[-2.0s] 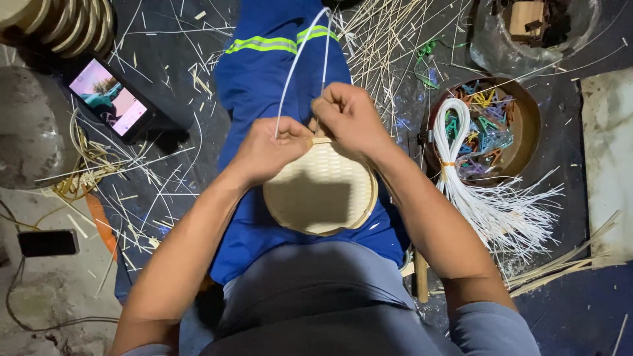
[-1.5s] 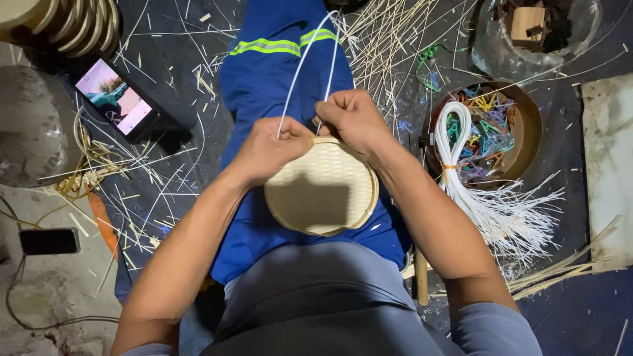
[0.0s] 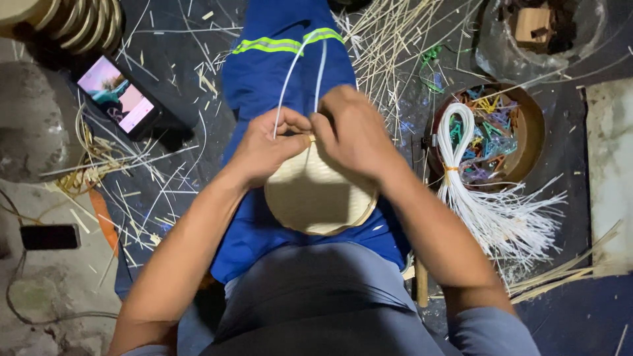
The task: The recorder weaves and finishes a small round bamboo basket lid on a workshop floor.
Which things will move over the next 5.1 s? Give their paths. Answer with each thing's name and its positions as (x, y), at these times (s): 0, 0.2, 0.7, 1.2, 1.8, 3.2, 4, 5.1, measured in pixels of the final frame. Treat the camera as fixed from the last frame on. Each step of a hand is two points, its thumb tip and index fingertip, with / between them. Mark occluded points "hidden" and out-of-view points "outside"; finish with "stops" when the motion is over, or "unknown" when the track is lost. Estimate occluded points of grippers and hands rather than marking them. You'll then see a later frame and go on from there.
round woven bamboo lid: (321, 186) (315, 180) (321, 181) (316, 177) (321, 189) (323, 163) (302, 185) (310, 189)
white binding strip: (305, 42) (316, 45) (298, 35) (274, 72) (382, 129) (300, 107) (281, 126) (305, 140)
left hand: (308, 140)/(309, 128) (304, 136)/(311, 123) (305, 136)/(309, 127) (298, 134)/(302, 127) (317, 161)/(320, 142) (299, 130)/(302, 121) (300, 146)/(305, 137) (309, 145)/(310, 138)
right hand: (315, 116)/(324, 110) (305, 162)/(319, 167) (319, 163)/(326, 166) (340, 192)/(346, 194) (344, 118)/(344, 113) (298, 150)/(314, 143) (314, 164)/(312, 153) (330, 166)/(337, 165)

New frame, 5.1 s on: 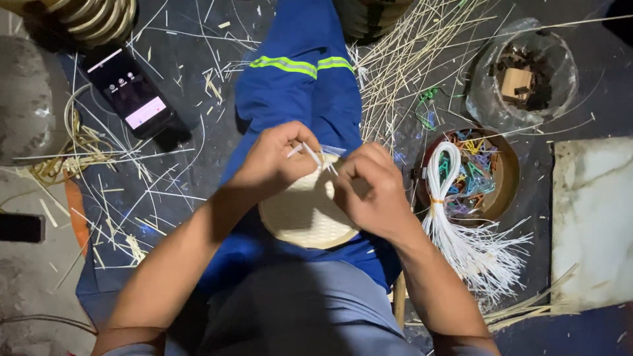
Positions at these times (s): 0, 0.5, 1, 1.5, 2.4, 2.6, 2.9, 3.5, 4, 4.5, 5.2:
round woven bamboo lid: (312, 202) (315, 204) (317, 204) (320, 200) (324, 199) (317, 200) (315, 199) (313, 201) (316, 201) (324, 207) (338, 214)
white binding strip: (315, 154) (341, 156) (340, 162) (332, 160) (340, 124) (334, 122) (329, 130) (327, 147) (327, 181) (339, 167) (353, 133)
left hand: (316, 159)/(316, 153) (319, 166)/(323, 161) (321, 169)/(323, 163) (315, 166)/(328, 159) (321, 170)/(336, 154) (319, 162)/(333, 152) (316, 162)/(328, 149) (313, 169)/(330, 152) (322, 171)/(333, 153) (328, 166)/(333, 163) (344, 189)/(351, 173)
right hand: (338, 181)/(345, 181) (340, 181)/(349, 183) (337, 167)/(336, 160) (342, 159)/(340, 155) (343, 134)/(350, 131) (333, 178)/(328, 163) (320, 203)/(322, 188) (321, 200)/(325, 196) (323, 211)/(325, 203) (349, 182)/(339, 168) (349, 169)/(345, 175)

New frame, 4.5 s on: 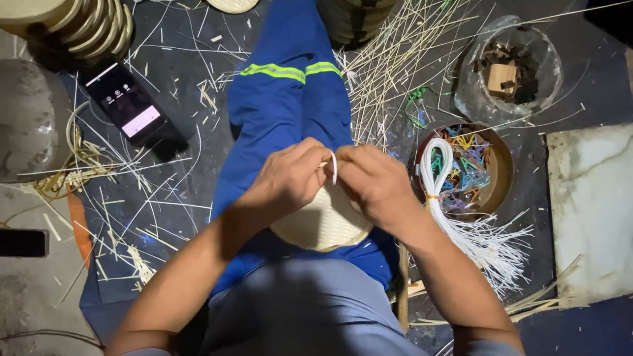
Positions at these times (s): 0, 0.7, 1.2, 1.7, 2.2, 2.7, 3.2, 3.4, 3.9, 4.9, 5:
round woven bamboo lid: (321, 206) (336, 212) (326, 208) (329, 210) (328, 208) (324, 208) (328, 205) (329, 207) (328, 206) (327, 209) (331, 212)
white binding strip: (334, 166) (347, 133) (388, 137) (336, 168) (341, 170) (341, 162) (345, 161) (347, 162) (348, 161) (349, 172) (343, 173)
left hand: (324, 166)/(328, 162) (340, 188)/(344, 171) (322, 179)/(321, 169) (331, 184)/(332, 176) (320, 180)/(323, 176) (318, 179)/(319, 170) (112, 99)/(78, 64) (92, 84)/(85, 72) (105, 93)/(86, 72) (298, 165)/(323, 173) (315, 180)/(325, 174)
right hand: (345, 180)/(334, 166) (345, 168)/(342, 175) (469, 125)/(450, 133) (339, 171)/(327, 167) (341, 170)/(343, 177) (353, 163)/(353, 168) (359, 158)/(358, 165) (361, 160)/(359, 164) (361, 158)/(359, 163) (344, 171)/(342, 176) (331, 176)/(333, 180)

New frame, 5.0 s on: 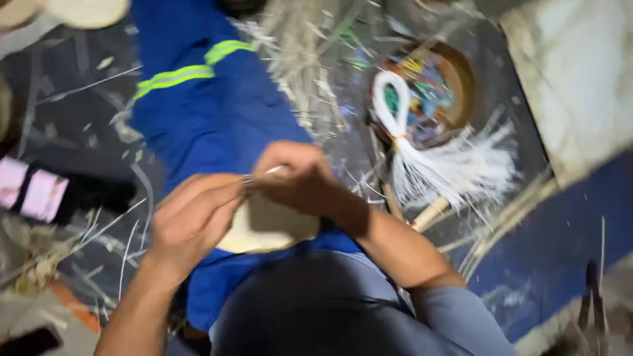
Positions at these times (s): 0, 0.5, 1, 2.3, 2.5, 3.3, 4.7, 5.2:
round woven bamboo lid: (267, 218) (241, 209) (221, 172) (253, 173) (250, 172) (240, 161) hidden hidden
white binding strip: (272, 170) (228, 140) (196, 112) (220, 124) (222, 123) (182, 120) (200, 39) (257, 207)
metal scissors: hidden (378, 225) (380, 220) (360, 192) (365, 197) (386, 194) hidden hidden
left hand: (233, 193)/(240, 184) (210, 184)/(211, 165) (166, 150)/(159, 138) (258, 183)/(242, 147) (262, 186)/(243, 136) (192, 141)/(197, 129) (204, 92)/(195, 122) (245, 193)/(228, 223)
right hand: (259, 179)/(264, 181) (373, 169)/(375, 167) (373, 225)/(382, 220) (374, 212)/(386, 179) (383, 217)/(398, 196) (384, 208)/(404, 202) (369, 220)/(373, 213) (280, 222)/(277, 213)

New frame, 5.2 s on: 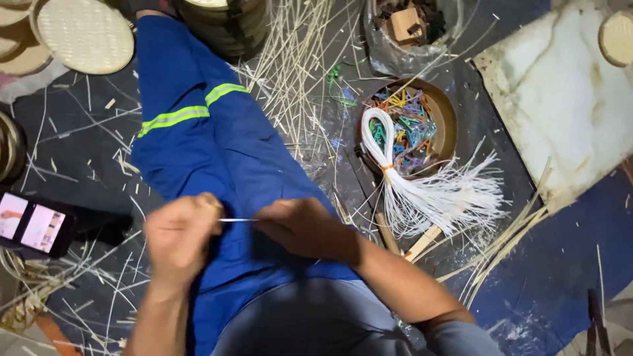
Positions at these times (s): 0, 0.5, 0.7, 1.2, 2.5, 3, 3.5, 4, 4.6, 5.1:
white binding strip: (235, 220) (143, 173) (145, 139) hidden hidden hidden hidden hidden hidden hidden
white binding strip: hidden hidden hidden hidden hidden hidden (265, 184) (225, 199) (201, 216) (232, 172)
left hand: (220, 207)/(206, 237) (58, 201)/(75, 242) (179, 201)/(139, 182) (229, 221)/(199, 203) (229, 222)/(208, 205) (222, 215)/(210, 205) (189, 222)/(194, 207) (177, 263)/(182, 261) (156, 263)/(136, 249) (211, 202)/(219, 189)
right hand: (261, 232)/(258, 224) (330, 181)/(333, 170) (367, 136)/(371, 126) (370, 130)/(376, 129) (379, 136)/(386, 133) (311, 121)/(313, 122) (200, 245)/(187, 238) (268, 148)/(264, 153) (245, 183)/(243, 182) (243, 229)/(235, 224)

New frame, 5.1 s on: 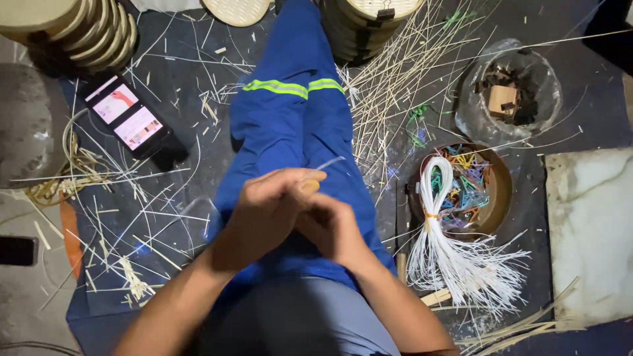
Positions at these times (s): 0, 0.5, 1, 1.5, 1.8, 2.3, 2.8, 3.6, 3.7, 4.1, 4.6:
white binding strip: (321, 166) (223, 203) (220, 212) (216, 211) (216, 211) (219, 215) (219, 217) (223, 218) (223, 221) (222, 234) (215, 229)
thin metal needle: hidden hidden (388, 227) (360, 201) (373, 194) (373, 197) (360, 202) (353, 205) (345, 209) (326, 210) (305, 192)
left hand: (309, 185)/(316, 177) (317, 210)/(311, 189) (315, 200)/(314, 202) (331, 207)/(328, 208) (327, 207)/(326, 205) (326, 208)/(325, 205) (326, 206)/(326, 209) (323, 216)/(324, 217) (323, 218)/(324, 221) (316, 218)/(313, 220) (309, 197)/(306, 184)
right hand: (294, 220)/(288, 211) (324, 203)/(318, 200) (391, 229)/(392, 227) (373, 204)/(373, 199) (359, 197)/(359, 194) (360, 199)/(359, 197) (354, 202)/(355, 201) (349, 208)/(349, 208) (347, 209)/(346, 209) (335, 208)/(335, 207) (409, 24)/outside

